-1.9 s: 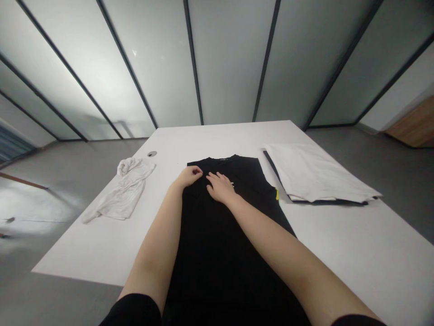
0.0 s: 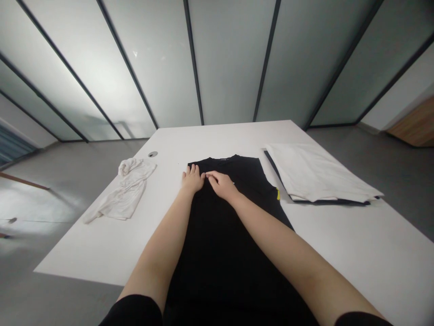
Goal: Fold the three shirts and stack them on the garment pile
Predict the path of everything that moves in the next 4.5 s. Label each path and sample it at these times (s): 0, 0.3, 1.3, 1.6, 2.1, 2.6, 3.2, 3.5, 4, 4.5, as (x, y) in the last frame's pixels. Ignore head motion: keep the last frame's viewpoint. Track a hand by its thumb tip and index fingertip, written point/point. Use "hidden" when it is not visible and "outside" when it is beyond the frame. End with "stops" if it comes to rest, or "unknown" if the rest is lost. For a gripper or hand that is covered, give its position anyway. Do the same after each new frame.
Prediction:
black sleeveless printed shirt: (229, 227) (229, 228) (229, 245) (228, 244) (229, 244) (229, 229) (227, 210) (226, 214) (228, 217) (227, 207)
left hand: (203, 173)/(198, 166) (205, 170)/(203, 162) (211, 174)/(206, 167) (206, 173)/(202, 167) (208, 196)/(201, 184) (206, 183)/(202, 174) (207, 167)/(205, 162) (189, 163)/(196, 164) (206, 185)/(200, 174) (204, 178)/(200, 170)
right hand: (210, 177)/(204, 173) (244, 164)/(239, 159) (231, 174)/(232, 165) (239, 171)/(242, 165) (244, 196)/(248, 184) (243, 183)/(245, 173) (238, 166)/(241, 159) (246, 164)/(244, 168) (243, 185)/(249, 174) (239, 176)/(245, 167)

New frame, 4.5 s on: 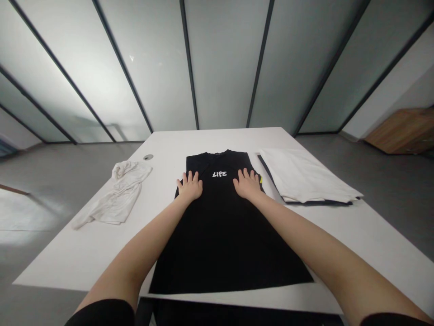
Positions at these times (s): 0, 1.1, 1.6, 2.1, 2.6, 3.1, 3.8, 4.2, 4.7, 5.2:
black sleeveless printed shirt: (222, 210) (223, 205) (223, 205) (222, 202) (220, 189) (221, 192) stops
left hand: (200, 181)/(196, 173) (202, 176)/(199, 170) (204, 188)/(191, 180) (202, 187)/(190, 178) (200, 178)/(192, 170) (199, 172)/(198, 170) (197, 168)/(198, 170) (174, 161)/(180, 169) (206, 177)/(204, 176) (205, 186)/(194, 178)
right hand: (235, 179)/(239, 171) (237, 182)/(233, 177) (235, 189)/(240, 179) (235, 188)/(240, 178) (233, 179)/(237, 170) (237, 183)/(241, 174) unknown

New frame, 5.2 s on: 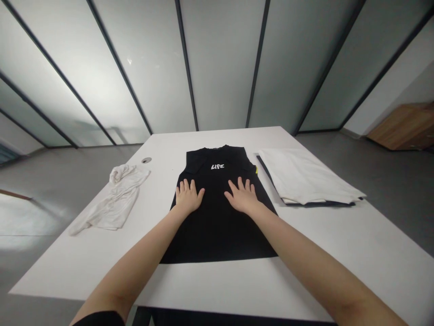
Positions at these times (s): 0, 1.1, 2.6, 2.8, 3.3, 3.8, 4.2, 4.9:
black sleeveless printed shirt: (218, 196) (219, 190) (220, 191) (220, 189) (217, 185) stops
left hand: (203, 189)/(192, 181) (186, 186)/(182, 178) (196, 183)/(193, 179) (198, 175)/(195, 171) (194, 173)/(188, 168) (192, 174)/(189, 170) stops
right hand: (224, 191)/(229, 180) (239, 182)/(245, 172) (230, 181)/(240, 173) (229, 179)/(238, 171) (229, 174)/(235, 166) (240, 168)/(240, 166) (229, 166)/(230, 164) (236, 167)/(240, 164)

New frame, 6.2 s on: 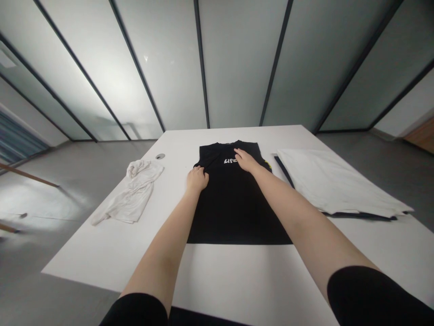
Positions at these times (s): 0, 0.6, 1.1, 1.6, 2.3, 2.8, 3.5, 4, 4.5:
black sleeveless printed shirt: (233, 186) (234, 187) (234, 191) (234, 192) (237, 196) (240, 205) (235, 229) stops
left hand: (205, 173)/(204, 169) (207, 174)/(204, 168) (217, 198)/(213, 185) (234, 224)/(233, 200) (238, 231)/(234, 204) (217, 225)/(211, 204) (216, 202)/(212, 198) (211, 201)/(211, 205) (196, 180)/(197, 191)
right hand: (237, 155)/(235, 151) (246, 180)/(247, 171) (248, 204)/(247, 189) (244, 238)/(238, 207) (265, 222)/(263, 200) (273, 243)/(265, 228) (258, 217)/(259, 218) stops

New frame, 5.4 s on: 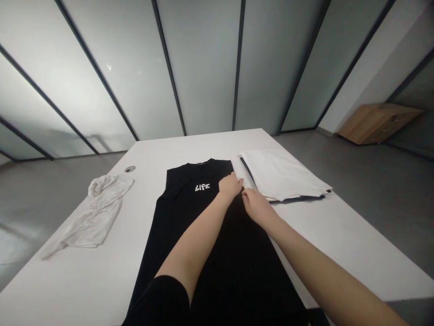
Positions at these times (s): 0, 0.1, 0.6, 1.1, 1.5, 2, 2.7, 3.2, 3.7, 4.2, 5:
black sleeveless printed shirt: (207, 230) (208, 230) (208, 229) (199, 230) (198, 231) (197, 231) (198, 231) (199, 226) (198, 223) (196, 217) (193, 207)
left hand: (243, 178)/(236, 177) (244, 179)/(234, 179) (235, 176)/(233, 179) (209, 176)/(205, 178) (209, 180)/(208, 173) (208, 177)/(210, 175) (214, 183)/(212, 176) (213, 179)/(211, 172) (196, 171)/(199, 173) (193, 167)/(196, 168) (192, 163)/(193, 162)
right hand: (244, 196)/(241, 196) (245, 199)/(244, 195) (239, 205)/(243, 209) (225, 254)/(208, 244) (234, 267)/(209, 268) (232, 282)/(224, 288) (226, 221)/(222, 212) (225, 208)/(221, 204) (227, 219)/(221, 208) (227, 220)/(219, 208) (231, 243)/(229, 232)

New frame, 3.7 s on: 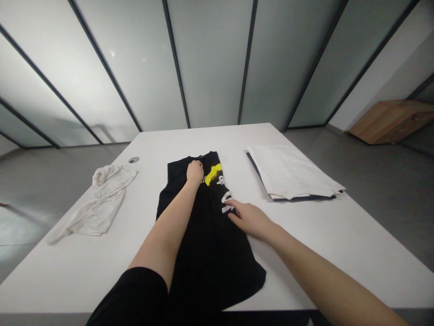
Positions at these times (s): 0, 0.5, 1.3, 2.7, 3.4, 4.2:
black sleeveless printed shirt: (201, 217) (199, 211) (196, 201) stops
left hand: (200, 165)/(203, 166) (197, 160)/(200, 162) (197, 156)/(197, 155) (220, 193)/(221, 191) (230, 212)/(235, 205) (222, 226)/(229, 222)
right hand: (230, 215)/(224, 203) (231, 216)/(223, 203) (234, 239)/(233, 228) (245, 211)/(242, 209) (249, 208)/(249, 208) (245, 234)/(237, 221)

